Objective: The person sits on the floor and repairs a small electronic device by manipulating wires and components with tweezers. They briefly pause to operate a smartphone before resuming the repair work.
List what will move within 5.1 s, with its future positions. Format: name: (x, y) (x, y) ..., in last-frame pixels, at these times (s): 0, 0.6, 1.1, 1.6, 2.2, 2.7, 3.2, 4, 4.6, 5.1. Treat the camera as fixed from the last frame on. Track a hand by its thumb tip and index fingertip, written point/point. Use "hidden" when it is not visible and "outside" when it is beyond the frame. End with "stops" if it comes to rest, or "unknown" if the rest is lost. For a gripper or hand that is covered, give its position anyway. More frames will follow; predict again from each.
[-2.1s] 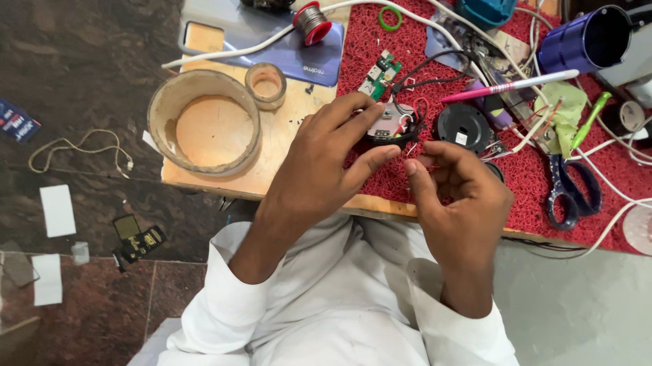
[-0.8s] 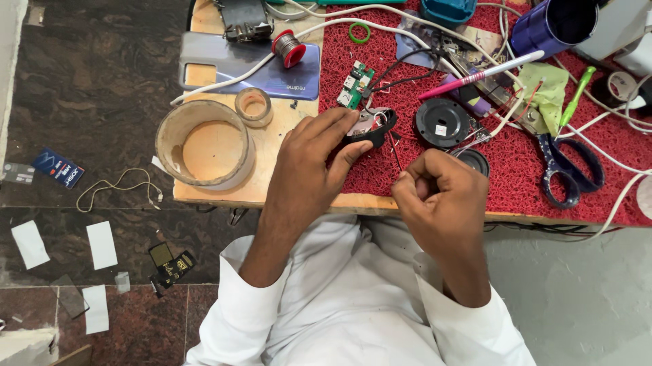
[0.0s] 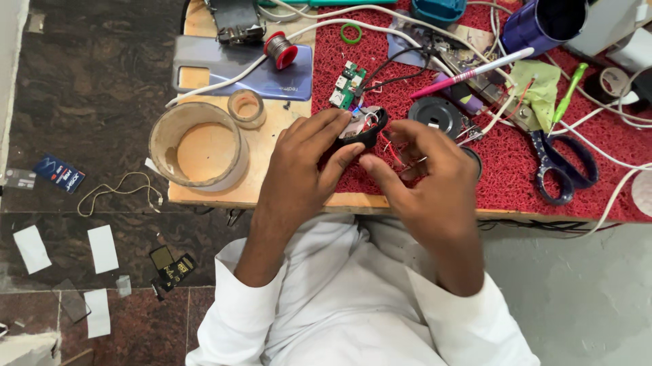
small black device with metal plate and wires: (364, 126) (367, 131) (364, 130) hidden hidden hidden (410, 150) stops
short thin white wire: hidden hidden hidden hidden (479, 98) (454, 98) (451, 102) (468, 114) (434, 116) (435, 115)
left hand: (359, 151)/(347, 115) (365, 156)/(351, 118) (392, 185)/(401, 170) (411, 163)/(405, 156) (436, 111)/(432, 103) (436, 107)/(436, 92) (436, 105)/(435, 100) (428, 109)/(428, 102) (424, 124)/(422, 74) (426, 123)/(424, 84)
right hand: (374, 159)/(394, 134) (402, 159)/(404, 158) (404, 188)/(407, 183) (489, 150)/(478, 132) (491, 105)/(495, 101) (471, 99)/(468, 101) (471, 95)/(466, 96) (499, 88)/(492, 91) (446, 118)/(447, 114) (447, 119)/(448, 113)

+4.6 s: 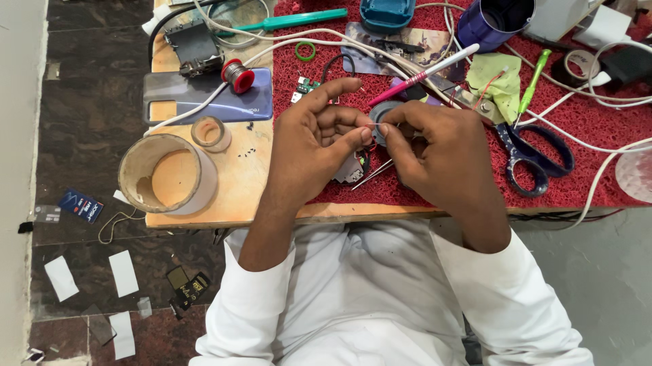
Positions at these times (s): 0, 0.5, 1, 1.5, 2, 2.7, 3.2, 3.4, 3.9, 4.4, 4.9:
left hand: (367, 134)/(359, 83) (371, 132)/(364, 92) (373, 130)/(376, 102) (370, 125)/(371, 97) (372, 134)/(369, 116) (377, 129)/(373, 121) (375, 113)/(367, 125) (371, 114)/(369, 111) (370, 135)/(373, 119) (375, 139)/(378, 119) (371, 123)/(367, 120)
right hand: (385, 126)/(386, 122) (385, 127)/(386, 120) (384, 136)/(385, 122) (375, 135)/(379, 126) (379, 135)/(386, 126) (383, 131)/(391, 129) (385, 128)/(387, 122) (389, 125)/(392, 119) (386, 130)/(390, 125) (387, 137)/(388, 129) (386, 130)/(391, 125)

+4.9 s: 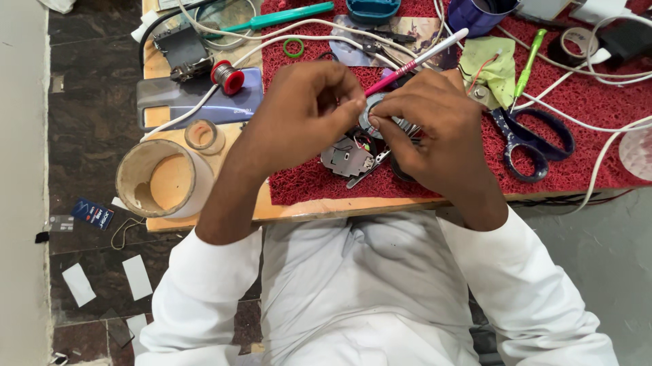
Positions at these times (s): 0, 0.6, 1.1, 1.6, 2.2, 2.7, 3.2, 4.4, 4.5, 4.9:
small black device with metal plate and wires: (348, 155) (348, 155) (348, 155) (348, 155) (348, 155) (357, 152) (365, 153) stops
left hand: (357, 113)/(353, 110) (359, 122)/(365, 103) (363, 122)/(361, 111) (356, 120)/(355, 105) (354, 130)/(366, 107) (371, 106)/(361, 121) (368, 121)/(374, 100) (362, 125)/(385, 89) (367, 128)/(401, 95) (368, 132)/(399, 97)
right hand: (372, 119)/(376, 112) (374, 117)/(380, 112) (373, 124)/(376, 115) (377, 121)/(382, 114) (378, 122)/(381, 114) (380, 119)/(386, 111) (382, 116)/(387, 111) (385, 115)/(388, 106) (389, 118)/(387, 107) (387, 121)/(384, 112)

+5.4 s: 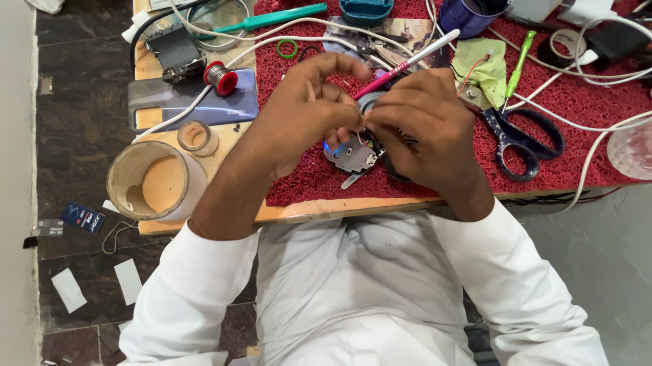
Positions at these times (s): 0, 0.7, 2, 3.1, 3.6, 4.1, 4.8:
small black device with metal plate and wires: (352, 153) (356, 161) (334, 156) (353, 159) hidden hidden hidden
short thin white wire: (362, 132) hidden hidden (398, 110) (405, 103) (403, 97) (389, 125)
left hand: (356, 118)/(364, 82) (360, 136)/(388, 90) (342, 100)/(341, 74) (359, 171)/(380, 112) (382, 164)/(376, 125) (372, 153)/(373, 114) (383, 144)/(380, 127)
right hand: (367, 121)/(374, 115) (378, 124)/(373, 112) (360, 122)/(360, 106) (413, 115)/(407, 105) (418, 104)/(416, 97) (417, 103)/(416, 94) (397, 129)/(413, 115)

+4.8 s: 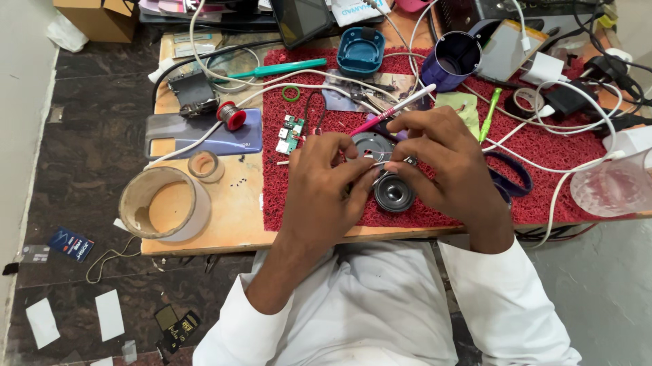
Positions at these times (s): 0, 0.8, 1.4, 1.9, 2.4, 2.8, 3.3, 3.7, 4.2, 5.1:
small black device with metal plate and wires: hidden (341, 188) (341, 188) (341, 188) (341, 188) (341, 188) (333, 199) (332, 193) (338, 198) (337, 199)
short thin white wire: (380, 163) (371, 161) (371, 167) (373, 167) (372, 168) (360, 166) (340, 170) (351, 166) stops
left hand: (374, 178)/(373, 164) (368, 170)/(364, 157) (369, 177)/(360, 131) (367, 177)/(360, 132) (364, 174)/(364, 136) (358, 169)/(357, 144) (332, 170)/(318, 156) (346, 173)/(341, 159) (344, 172)/(341, 158) (342, 174)/(347, 157)
right hand: (386, 167)/(399, 156) (376, 165)/(387, 158) (377, 169)/(388, 160) (378, 173)/(389, 164) (377, 178)/(384, 168) (357, 177)/(359, 160) (342, 177)/(345, 168) (355, 170)/(356, 162) (352, 169)/(356, 161) (352, 170)/(351, 157)

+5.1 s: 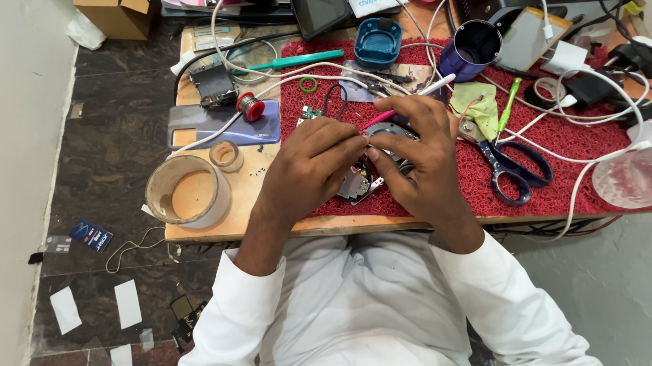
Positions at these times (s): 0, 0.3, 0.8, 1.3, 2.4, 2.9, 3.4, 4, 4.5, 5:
small black device with metal plate and wires: (354, 182) (354, 184) (354, 182) (357, 182) (360, 184) (357, 171) stops
short thin white wire: (368, 146) (365, 152) (366, 154) (370, 152) (369, 158) (372, 177) (373, 179) (372, 184) (376, 182) (371, 190)
left hand: (358, 159)/(364, 140) (358, 162)/(354, 151) (354, 155)/(357, 158) (362, 160)/(363, 143) (364, 170)/(359, 150) (367, 175)/(363, 179) (369, 187)/(363, 172) (369, 184)/(365, 189) (373, 195)/(369, 178) (364, 181)/(364, 192)
right hand: (368, 155)/(367, 142) (366, 161)/(365, 148) (370, 157)/(371, 147) (370, 159)/(371, 146) (370, 164)/(371, 151) (372, 183)/(375, 172) (374, 183)/(374, 171) (374, 189)/(373, 179) stops

